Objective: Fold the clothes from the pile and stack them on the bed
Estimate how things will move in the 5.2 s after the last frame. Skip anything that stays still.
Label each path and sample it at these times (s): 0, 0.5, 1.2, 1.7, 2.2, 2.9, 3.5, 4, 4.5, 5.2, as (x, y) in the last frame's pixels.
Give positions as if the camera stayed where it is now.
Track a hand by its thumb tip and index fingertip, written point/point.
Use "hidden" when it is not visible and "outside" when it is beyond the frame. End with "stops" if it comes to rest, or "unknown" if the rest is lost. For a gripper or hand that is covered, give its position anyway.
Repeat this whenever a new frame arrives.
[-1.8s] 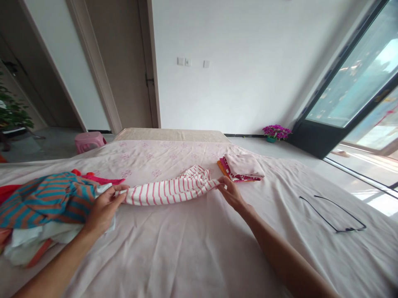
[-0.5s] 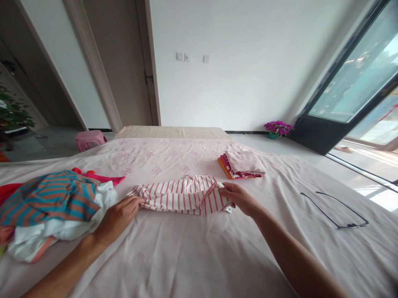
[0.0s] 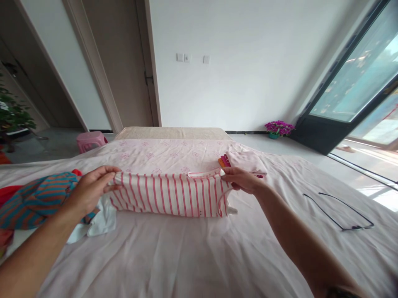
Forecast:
white sleeveless top with red stripes: (172, 195) (166, 152) (175, 199) (171, 200) (171, 200) (175, 197) (174, 199) (175, 198) (174, 199) (178, 193)
left hand: (120, 173)/(119, 171) (113, 144)/(111, 142) (138, 215)/(140, 217) unknown
right hand: (220, 178)/(223, 180) (228, 147)/(226, 149) (236, 197)/(229, 201) (206, 188)/(202, 181) (206, 188)/(202, 181) (210, 188)/(210, 177) (219, 198)/(214, 191) (231, 214)/(219, 214) (224, 200)/(223, 203) (215, 186)/(214, 181)

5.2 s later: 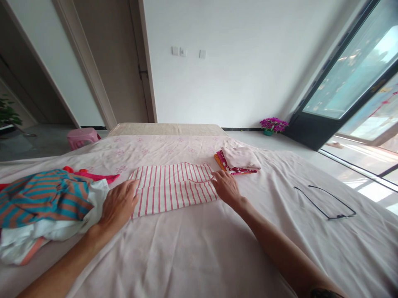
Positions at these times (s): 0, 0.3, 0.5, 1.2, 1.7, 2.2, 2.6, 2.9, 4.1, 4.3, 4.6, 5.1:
left hand: (140, 193)/(141, 184) (168, 201)/(172, 188) (163, 204)/(166, 188) (133, 192)/(131, 191) (132, 196)/(133, 193) (134, 194)/(136, 189) (135, 192)/(141, 188) (140, 191)/(143, 190) (130, 184)/(128, 185) (139, 175)/(136, 176) (132, 168)/(131, 164) (155, 202)/(158, 188)
right hand: (211, 181)/(209, 176) (186, 197)/(183, 182) (193, 194)/(190, 180) (214, 183)/(218, 187) (216, 187)/(222, 189) (214, 185)/(220, 190) (212, 185)/(217, 189) (212, 184)/(215, 189) (213, 183)/(210, 181) (197, 189)/(195, 186) (196, 190)/(193, 185) (200, 194)/(198, 181)

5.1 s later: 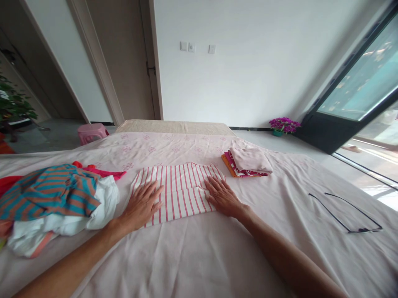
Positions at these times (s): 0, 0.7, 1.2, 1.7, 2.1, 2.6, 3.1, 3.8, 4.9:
white sleeveless top with red stripes: (180, 192) (177, 193) (177, 194) (177, 199) (175, 198) (173, 198) (172, 198) (177, 198) (182, 196)
left hand: (161, 202)/(164, 188) (149, 173)/(151, 166) (146, 174)/(147, 173) (138, 192)/(145, 191) (152, 194)/(153, 193) (145, 181)/(144, 180) (140, 177)/(144, 174) (145, 194)/(150, 190) (168, 192)/(168, 180)
right hand: (207, 196)/(205, 182) (212, 169)/(207, 164) (217, 167)/(212, 167) (224, 176)/(218, 177) (201, 184)/(197, 173) (204, 188)/(201, 177) (204, 188)/(201, 176) (211, 183)/(207, 175) (201, 188)/(199, 176)

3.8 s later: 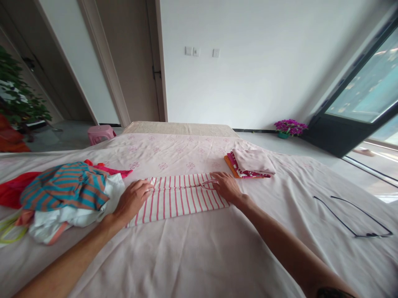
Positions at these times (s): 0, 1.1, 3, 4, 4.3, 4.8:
white sleeveless top with red stripes: (180, 196) (185, 195) (178, 197) (187, 193) (196, 195) (198, 193)
left hand: (151, 191)/(155, 188) (171, 190)/(172, 179) (150, 186)/(148, 191) (172, 177)/(171, 171) (194, 180)/(190, 174) (189, 208)/(193, 201)
right hand: (213, 183)/(209, 175) (203, 187)/(202, 175) (214, 183)/(213, 174) (202, 197)/(196, 186) (203, 198)/(196, 186) (208, 182)/(201, 181)

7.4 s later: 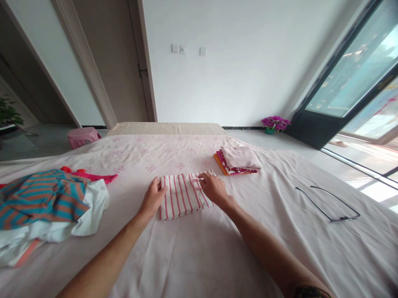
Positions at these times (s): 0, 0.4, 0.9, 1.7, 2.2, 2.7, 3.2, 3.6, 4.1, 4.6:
white sleeveless top with red stripes: (185, 195) (185, 194) (164, 199) (165, 198) (191, 197) (191, 193) (188, 197) stops
right hand: (201, 180)/(199, 181) (202, 183)/(195, 182) (178, 199)/(173, 182) (174, 206)/(169, 199) (197, 172)/(184, 184) (199, 178)/(197, 169) (194, 191)/(192, 178) (198, 190)/(200, 178) (193, 188)/(195, 188) (192, 186)/(193, 187)

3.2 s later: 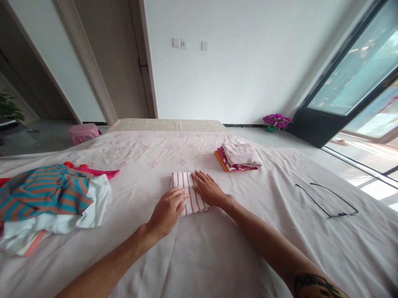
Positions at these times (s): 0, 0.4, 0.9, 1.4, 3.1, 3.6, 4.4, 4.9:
white sleeveless top with red stripes: (190, 192) (192, 192) (192, 192) (193, 193) (245, 150) (243, 154) stops
left hand: (187, 204)/(193, 194) (188, 207)/(189, 191) (187, 208)/(188, 192) (184, 206)/(186, 193) (175, 201)/(182, 197) (175, 202)/(182, 198) (164, 196)/(172, 189) (57, 189)/(45, 190)
right hand: (195, 187)/(193, 175) (200, 186)/(201, 174) (194, 184)/(196, 184) (193, 182)/(195, 183) (243, 165)/(244, 159) (233, 149)/(233, 144) (199, 179)/(195, 171) (197, 181)/(194, 174)

